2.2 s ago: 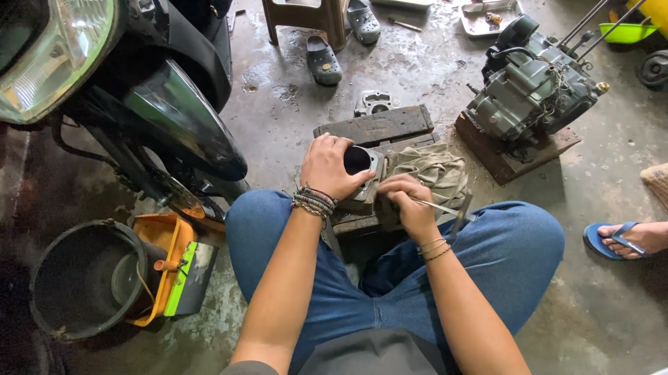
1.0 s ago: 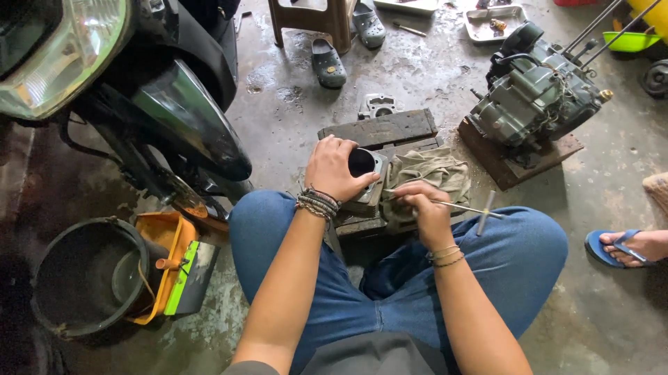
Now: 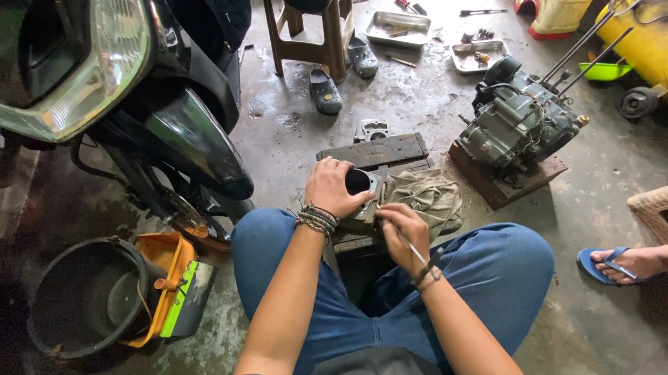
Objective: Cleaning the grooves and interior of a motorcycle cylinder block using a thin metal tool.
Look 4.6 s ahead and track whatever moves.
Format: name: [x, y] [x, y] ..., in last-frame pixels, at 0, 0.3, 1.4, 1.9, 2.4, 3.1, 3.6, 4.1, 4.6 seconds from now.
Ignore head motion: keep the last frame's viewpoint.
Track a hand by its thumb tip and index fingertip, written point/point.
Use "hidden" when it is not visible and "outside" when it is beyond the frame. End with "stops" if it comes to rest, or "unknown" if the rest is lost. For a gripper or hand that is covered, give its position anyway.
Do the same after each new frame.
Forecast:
thin metal T-handle tool: [408, 245] [396, 252] [397, 262] [405, 244] [407, 243] [408, 258] [409, 254] [407, 248] [411, 240]
right hand: [388, 220]/[375, 216] [379, 227]/[370, 221] [376, 234]/[368, 233] [383, 219]/[372, 220] [384, 219]/[374, 220] [381, 234]/[372, 237] [385, 227]/[373, 232] [386, 222]/[376, 227] [389, 216]/[379, 220]

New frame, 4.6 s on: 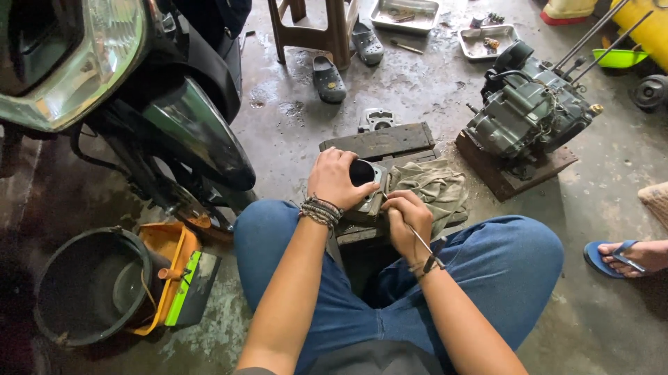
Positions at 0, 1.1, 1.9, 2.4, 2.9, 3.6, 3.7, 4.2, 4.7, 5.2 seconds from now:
thin metal T-handle tool: [414, 232] [412, 233] [414, 230] [414, 236] [411, 249] [410, 241] [407, 253] [408, 245] [399, 245] [414, 234]
right hand: [393, 208]/[383, 212] [388, 208]/[379, 213] [389, 206]/[380, 211] [391, 210]/[380, 216] [388, 217]/[379, 223] [388, 212]/[378, 219] [383, 225]/[374, 229] [382, 218]/[373, 223] [380, 215]/[373, 220] [393, 210]/[383, 213]

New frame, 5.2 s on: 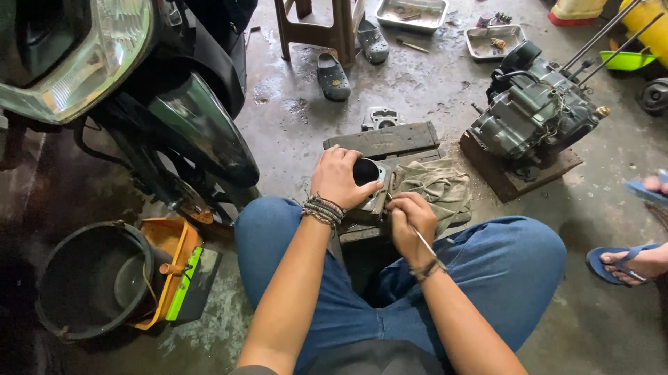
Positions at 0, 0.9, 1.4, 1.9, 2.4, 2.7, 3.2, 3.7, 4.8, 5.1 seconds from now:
thin metal T-handle tool: [417, 233] [411, 242] [410, 246] [409, 244] [411, 238] [415, 241] [414, 235] [424, 232] [442, 214] [440, 211]
right hand: [397, 208]/[387, 211] [393, 212]/[383, 214] [391, 215]/[382, 219] [392, 216]/[382, 218] [395, 212]/[385, 213] [396, 213]/[385, 214] [393, 213]/[382, 215] [397, 207]/[387, 211] [410, 202]/[400, 202] [407, 199]/[395, 202]

